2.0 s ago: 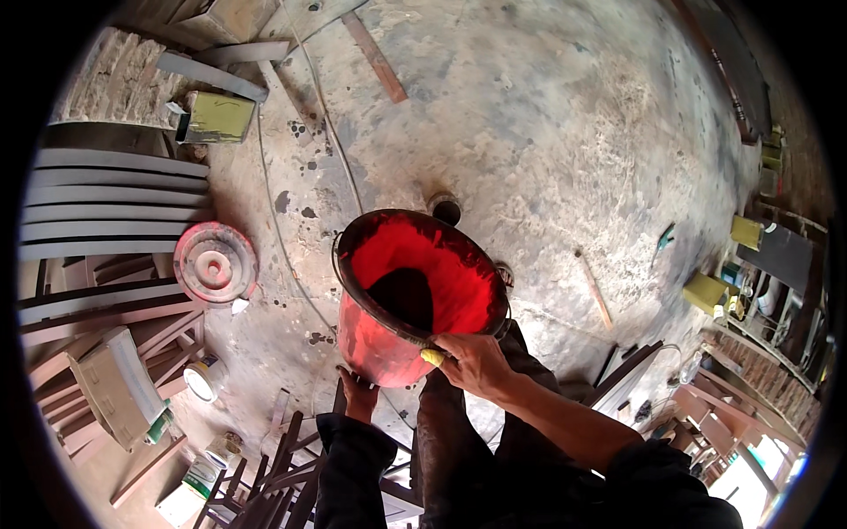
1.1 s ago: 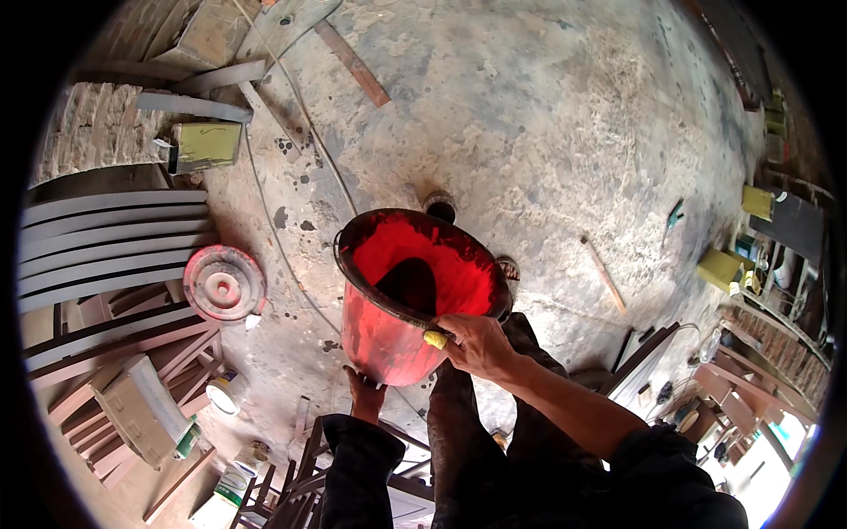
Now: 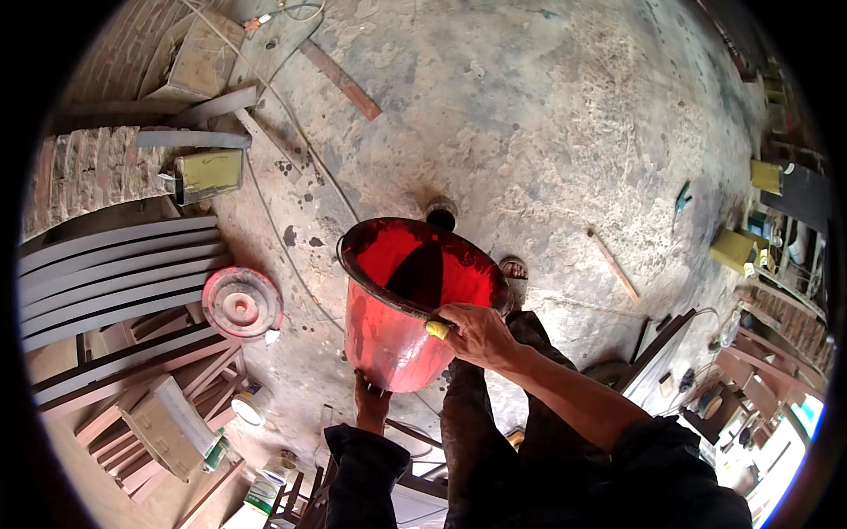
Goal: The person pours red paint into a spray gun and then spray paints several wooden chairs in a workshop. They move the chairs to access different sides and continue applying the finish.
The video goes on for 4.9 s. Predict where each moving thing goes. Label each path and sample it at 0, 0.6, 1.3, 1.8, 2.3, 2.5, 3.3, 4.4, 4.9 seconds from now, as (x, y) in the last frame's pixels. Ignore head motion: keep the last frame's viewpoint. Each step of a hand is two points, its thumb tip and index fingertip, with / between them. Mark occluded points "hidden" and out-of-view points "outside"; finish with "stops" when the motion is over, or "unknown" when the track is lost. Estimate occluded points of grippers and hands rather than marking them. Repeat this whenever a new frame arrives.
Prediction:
right hand: (435, 328)/(439, 319) (443, 325)/(442, 316) (450, 321)/(444, 312) (445, 318)/(445, 310) (445, 316)/(447, 309) (444, 316)/(447, 309) (450, 318)/(448, 304) (450, 314)/(450, 302) unknown

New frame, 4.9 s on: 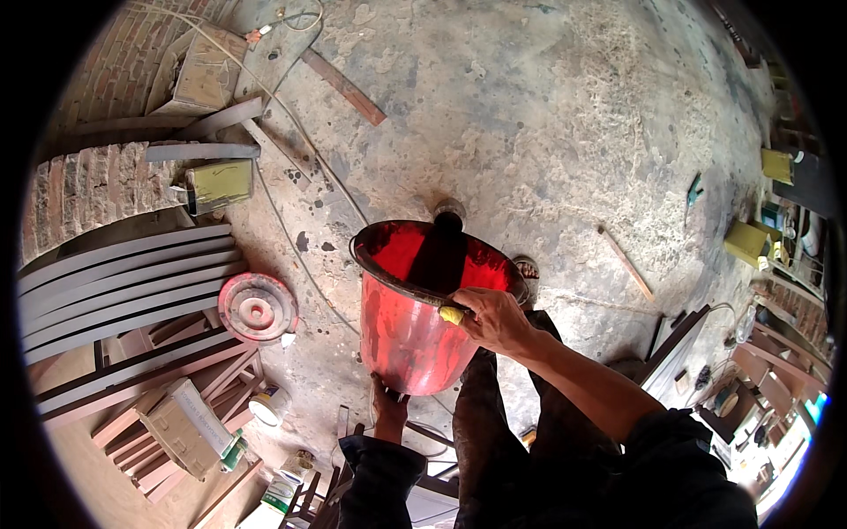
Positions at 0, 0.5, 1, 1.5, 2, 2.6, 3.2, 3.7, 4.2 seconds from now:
red plastic bucket: (429, 303) (428, 303) (437, 300) (353, 361) (324, 317) (319, 328) stops
small metal can: (449, 212) (449, 212) (449, 212) (449, 212) (449, 212) (449, 212) (463, 240) (480, 308) (466, 394)
left hand: (369, 375)/(382, 369) (370, 377)/(383, 369) (383, 378)/(397, 368) (411, 390)/(422, 385) (490, 408)/(472, 399) (478, 412)/(467, 404) (490, 397)/(479, 393) (602, 412)/(604, 409) (641, 375)/(642, 363)

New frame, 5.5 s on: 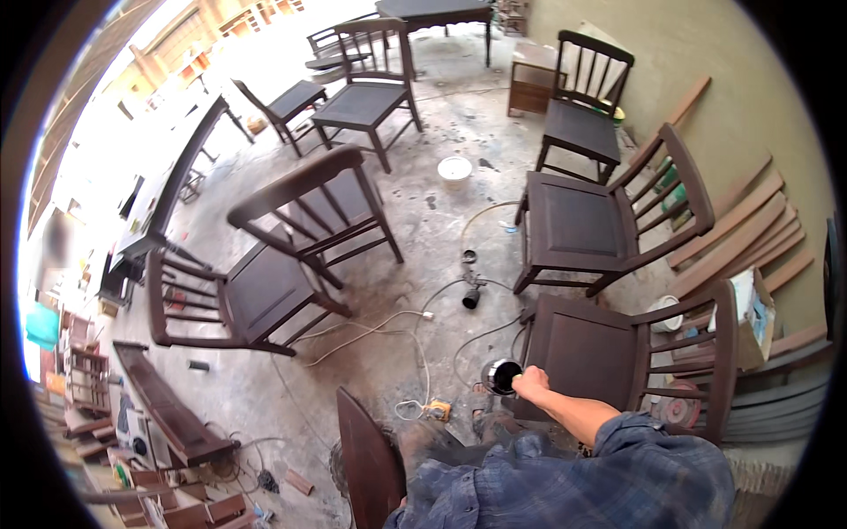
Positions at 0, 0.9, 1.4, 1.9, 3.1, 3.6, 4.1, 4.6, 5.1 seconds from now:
small metal can: (502, 377) (517, 275) (516, 242) (521, 193) (457, 214) (427, 255) stops
right hand: (516, 379)/(525, 379) (530, 282)/(536, 292) (526, 254)/(528, 263) (514, 217)/(517, 228) (430, 228)/(421, 222) (400, 261)/(396, 257) (405, 280)/(399, 282) (462, 220)/(471, 230) (496, 171)/(516, 164)

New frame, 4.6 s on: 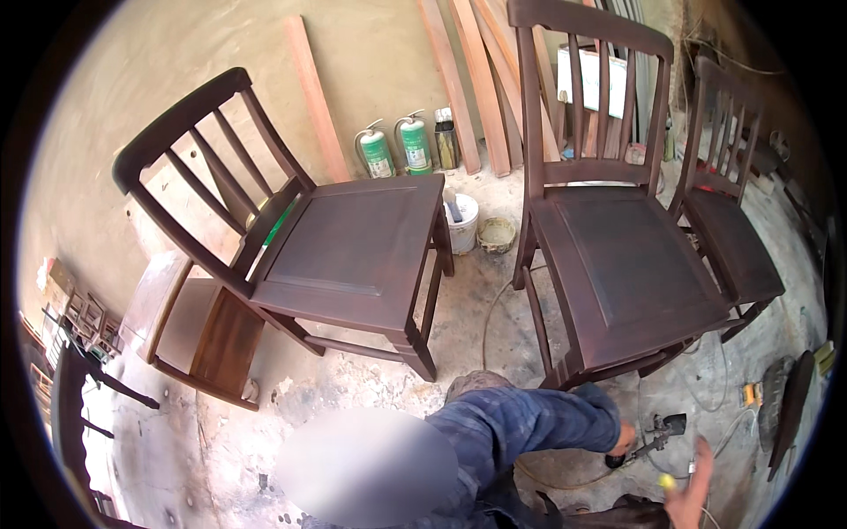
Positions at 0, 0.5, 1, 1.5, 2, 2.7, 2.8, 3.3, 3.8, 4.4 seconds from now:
left hand: (615, 452)/(614, 448) (610, 452)/(609, 446) (585, 441)/(584, 434) (533, 497)/(541, 487) (511, 464)/(522, 456) (516, 483)/(526, 479) (512, 481)/(520, 477) (610, 461)/(605, 449) (635, 455)/(632, 442) (625, 452)/(625, 441)
right hand: (669, 479)/(693, 451) (584, 460)/(572, 414) (484, 491)/(460, 457) outside outside/(660, 524) outside/(626, 524) outside/(623, 528) outside/(625, 526) outside/(622, 528) (635, 528)/(641, 521)

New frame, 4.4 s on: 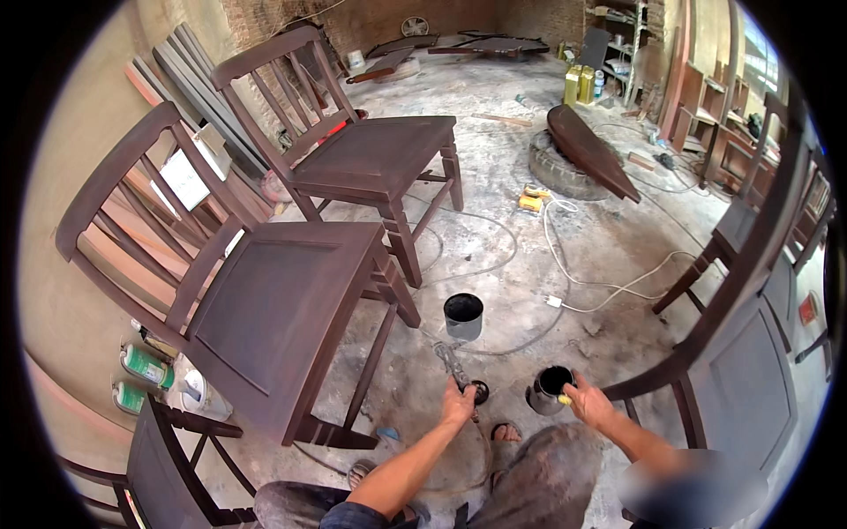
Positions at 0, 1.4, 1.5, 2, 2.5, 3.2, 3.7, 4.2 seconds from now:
small metal can: (551, 389) (543, 367) (539, 366) (522, 367) (510, 371) (496, 378) (605, 298) (517, 381)
spray gun with cup: (457, 346) (498, 394) (497, 395) (496, 395) (493, 396) (492, 394) (516, 401) (480, 391)
left hand: (471, 387)/(463, 379) (505, 432)/(497, 424) (504, 434)/(496, 424) (504, 433)/(497, 424) (504, 433)/(497, 427) (504, 432)/(497, 426) (500, 431)/(500, 422) (486, 431)/(480, 422)
right hand: (571, 399)/(566, 392) (576, 340)/(559, 345) (570, 341)/(558, 344) (557, 345)/(562, 344) (558, 347)/(555, 343) (553, 354)/(547, 347) (531, 325)/(542, 317) (523, 356)/(527, 350)

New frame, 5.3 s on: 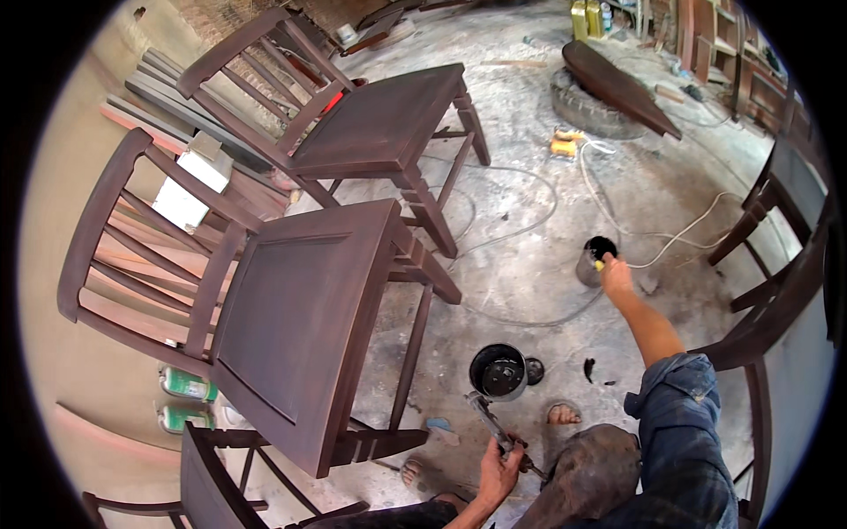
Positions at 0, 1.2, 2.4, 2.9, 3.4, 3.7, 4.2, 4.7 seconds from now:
small metal can: (597, 261) (582, 280) (582, 280) (582, 280) (582, 280) (582, 280) (582, 280) hidden
spray gun with cup: (491, 402) (497, 405) (488, 400) (489, 391) (496, 398) (485, 393) (500, 364) (571, 342)
round black cup lid: (532, 370) hidden (453, 422) (441, 423) (452, 428) (481, 358) (502, 304) (624, 240)
left hand: (520, 444)/(517, 440) (521, 445)/(516, 440) (520, 455)/(511, 446) (520, 447)/(512, 438) (526, 449)/(512, 433) (517, 446)/(503, 429) (521, 442)/(500, 409) (590, 446)/(542, 411)
right hand: (606, 265)/(604, 259) (554, 379)/(544, 366) (505, 417)/(484, 370) (502, 414)/(454, 358) (508, 428)/(466, 369) (519, 427)/(503, 350) (513, 456)/(508, 404) (550, 428)/(545, 381)

